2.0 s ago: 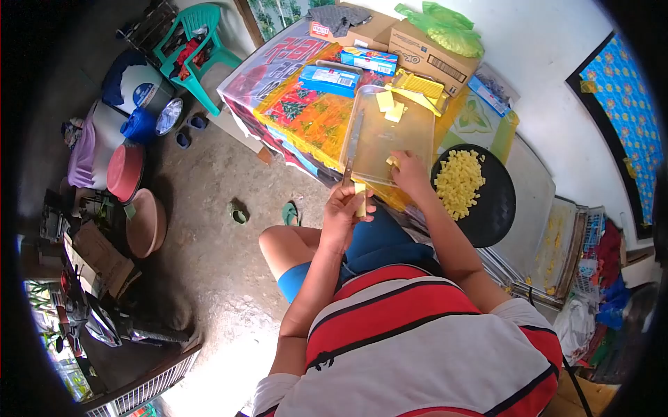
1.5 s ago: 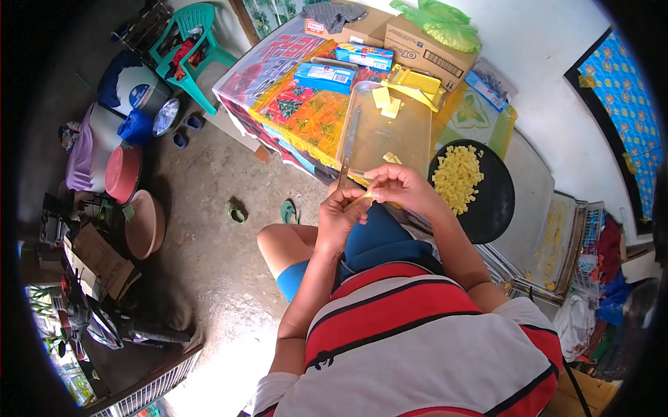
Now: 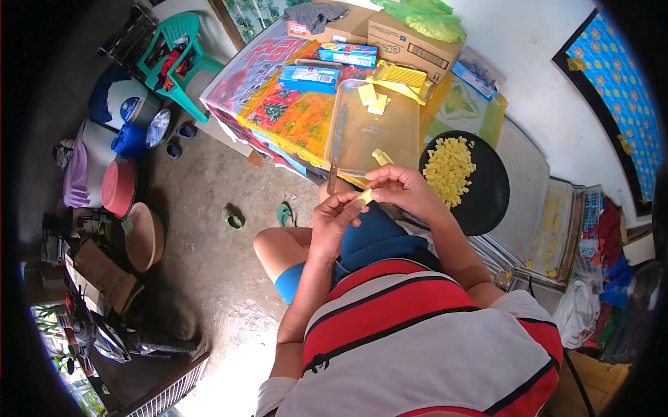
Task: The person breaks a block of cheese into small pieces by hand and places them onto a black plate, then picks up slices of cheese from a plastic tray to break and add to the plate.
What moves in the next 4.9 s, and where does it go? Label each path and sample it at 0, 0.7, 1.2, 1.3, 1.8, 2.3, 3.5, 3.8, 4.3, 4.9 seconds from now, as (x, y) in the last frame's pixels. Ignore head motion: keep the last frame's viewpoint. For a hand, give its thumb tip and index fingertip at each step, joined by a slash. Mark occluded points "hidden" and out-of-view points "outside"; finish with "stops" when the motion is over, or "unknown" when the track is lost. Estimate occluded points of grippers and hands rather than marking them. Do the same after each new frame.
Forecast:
left hand: (358, 205)/(360, 196) (357, 201)/(360, 193) (363, 200)/(363, 192) (363, 200)/(363, 194) (363, 203)/(365, 195) (366, 201)/(364, 191) (363, 201)/(365, 194) (367, 200)/(370, 194) (366, 196)/(377, 190) (364, 198)/(367, 193)
right hand: (376, 194)/(369, 178) (423, 163)/(421, 153) (434, 164)/(432, 150) (404, 179)/(400, 166) (384, 194)/(378, 186) (379, 200)/(376, 190) (379, 195)/(371, 191) (379, 203)/(371, 192) (450, 165)/(449, 155) (461, 163)/(464, 155)

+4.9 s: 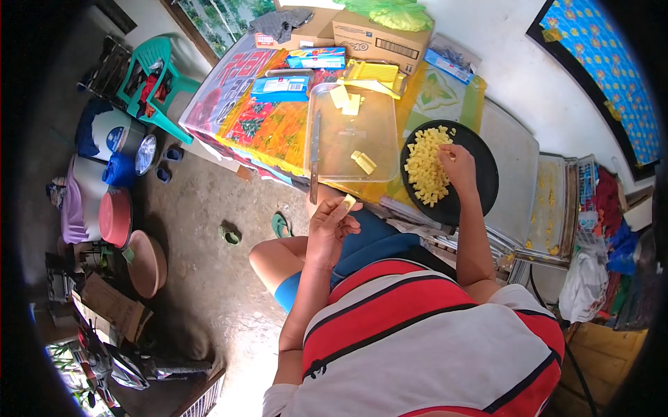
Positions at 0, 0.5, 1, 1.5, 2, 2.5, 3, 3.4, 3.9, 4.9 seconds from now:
left hand: (342, 205)/(346, 199) (354, 214)/(355, 206) (350, 213)/(352, 206) (348, 208)/(350, 202) (351, 208)/(352, 202) (362, 214)/(362, 207) (357, 215)/(357, 209) stops
right hand: (442, 153)/(444, 145) (364, 207)/(357, 194) (363, 205)/(358, 197) (425, 161)/(425, 152) (447, 156)/(442, 149) (376, 199)/(369, 187) (364, 208)/(357, 196) (393, 175)/(391, 166) (445, 155)/(445, 146) (382, 185)/(377, 179)

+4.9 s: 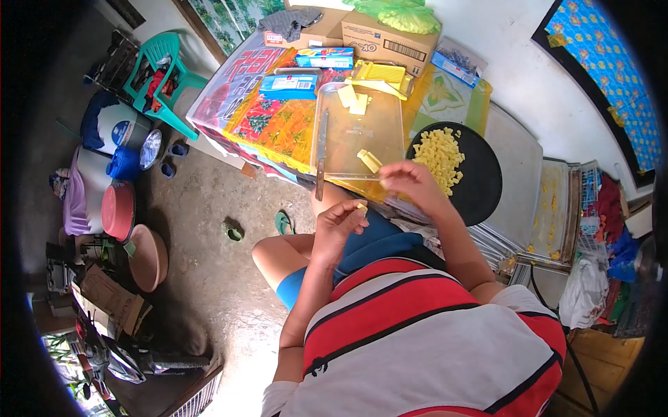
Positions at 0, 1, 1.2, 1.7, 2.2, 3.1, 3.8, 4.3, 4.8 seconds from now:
yellow cheese strip: (361, 207) (366, 208) (402, 194) (452, 159) hidden hidden hidden hidden hidden
yellow cheese strip: (367, 161) (367, 161) (367, 161) (367, 161) (368, 159) (338, 181) (337, 199) (337, 201) (322, 200)
left hand: (361, 213)/(365, 204) (359, 207)/(366, 212) (355, 204)/(366, 207) (357, 206)/(366, 205) (354, 205)/(362, 205) (334, 197)/(327, 181) (336, 205)/(337, 195) (340, 206)/(339, 194) (314, 200)/(329, 195)
right hand: (388, 182)/(383, 176) (370, 217)/(361, 198) (383, 197)/(379, 183) (449, 164)/(449, 151) (377, 170)/(376, 156) (350, 189)/(341, 175) (347, 202)/(337, 191) (346, 200)/(338, 196) (351, 192)/(342, 187)

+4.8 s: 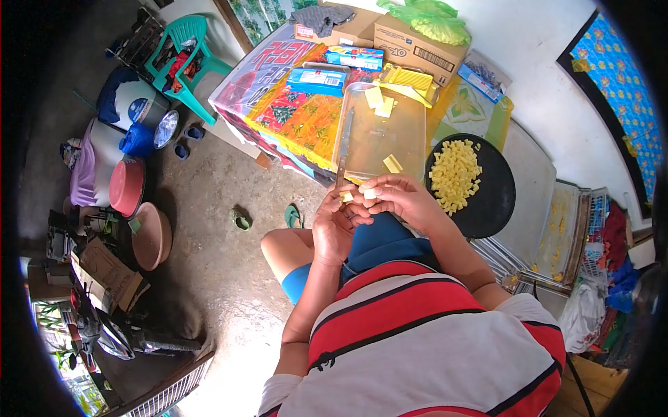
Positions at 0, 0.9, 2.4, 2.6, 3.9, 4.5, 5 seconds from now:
yellow cheese strip: (348, 196) (365, 198) (364, 200) (372, 200) (375, 195) (472, 162) hidden
left hand: (337, 195)/(353, 192) (363, 203)/(363, 194) (359, 207)/(359, 188) (359, 201)/(360, 190) (374, 210)/(368, 193) (373, 207)/(372, 194) (371, 204)/(371, 195)
right hand: (376, 191)/(367, 185) (375, 191)/(367, 187) (425, 174)/(423, 162) (378, 210)/(375, 193) (382, 194)/(376, 187) (469, 163)/(473, 157) (474, 164)/(473, 158)

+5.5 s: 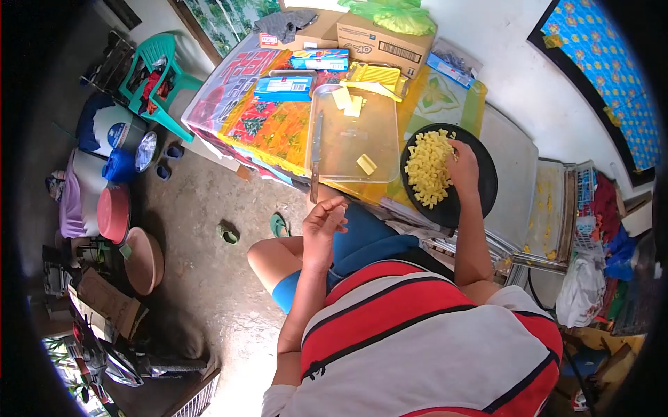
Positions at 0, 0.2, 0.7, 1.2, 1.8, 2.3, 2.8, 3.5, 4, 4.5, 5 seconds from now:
yellow cheese strip: (368, 164) (368, 164) (361, 158) (366, 150) (343, 195) (353, 210) (350, 206) (359, 204) (385, 208) (386, 205) (373, 207)
left hand: (340, 209)/(341, 200) (342, 209)/(344, 201) (341, 210)/(343, 202) (338, 208)/(340, 200) (340, 202)/(346, 197) (355, 214)/(354, 207) (347, 210)/(350, 206) (359, 211)/(360, 201) (384, 213)/(387, 205) (383, 211)/(387, 202) (370, 213)/(375, 202)
right hand: (449, 154)/(451, 142) (399, 163)/(399, 148) (365, 166)/(363, 153) (370, 156)/(367, 147) (359, 208)/(352, 195) (366, 209)/(359, 195) (374, 193)/(366, 185) (442, 162)/(442, 150) (398, 208)/(391, 192) (397, 201)/(391, 185) (405, 178)/(403, 167)

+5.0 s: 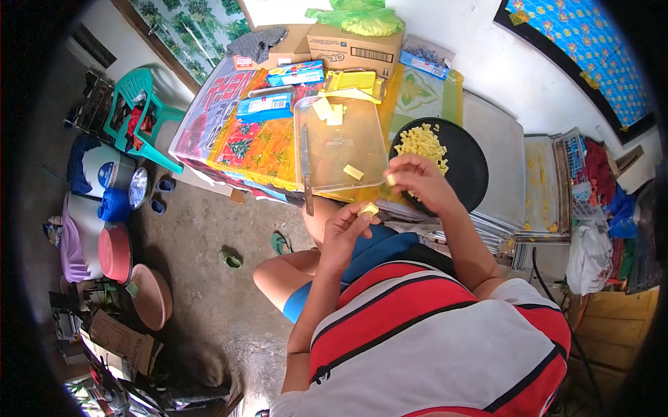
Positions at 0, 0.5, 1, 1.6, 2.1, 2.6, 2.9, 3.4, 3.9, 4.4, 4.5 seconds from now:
yellow cheese strip: (368, 210) (369, 207) (371, 208) (367, 206) (368, 204) (362, 206) (359, 205) (355, 207) (363, 208) (359, 225) (356, 221)
left hand: (366, 216)/(370, 205) (366, 211)/(367, 205) (371, 215)/(370, 208) (357, 213)/(360, 203) (356, 209)/(360, 201) (353, 209)/(361, 205) (349, 208)/(358, 205) (347, 209)/(353, 210) (355, 208)/(360, 210) (352, 207)/(368, 207) (341, 203)/(364, 199)
right hand: (395, 177)/(391, 167) (442, 158)/(440, 151) (381, 212)/(371, 199) (377, 205)/(368, 190) (377, 206)/(369, 191) (373, 202)/(365, 194) (371, 203)/(362, 198) (412, 161)/(412, 151) (412, 169)/(410, 159) (380, 202)/(375, 189) (402, 179)/(402, 171)

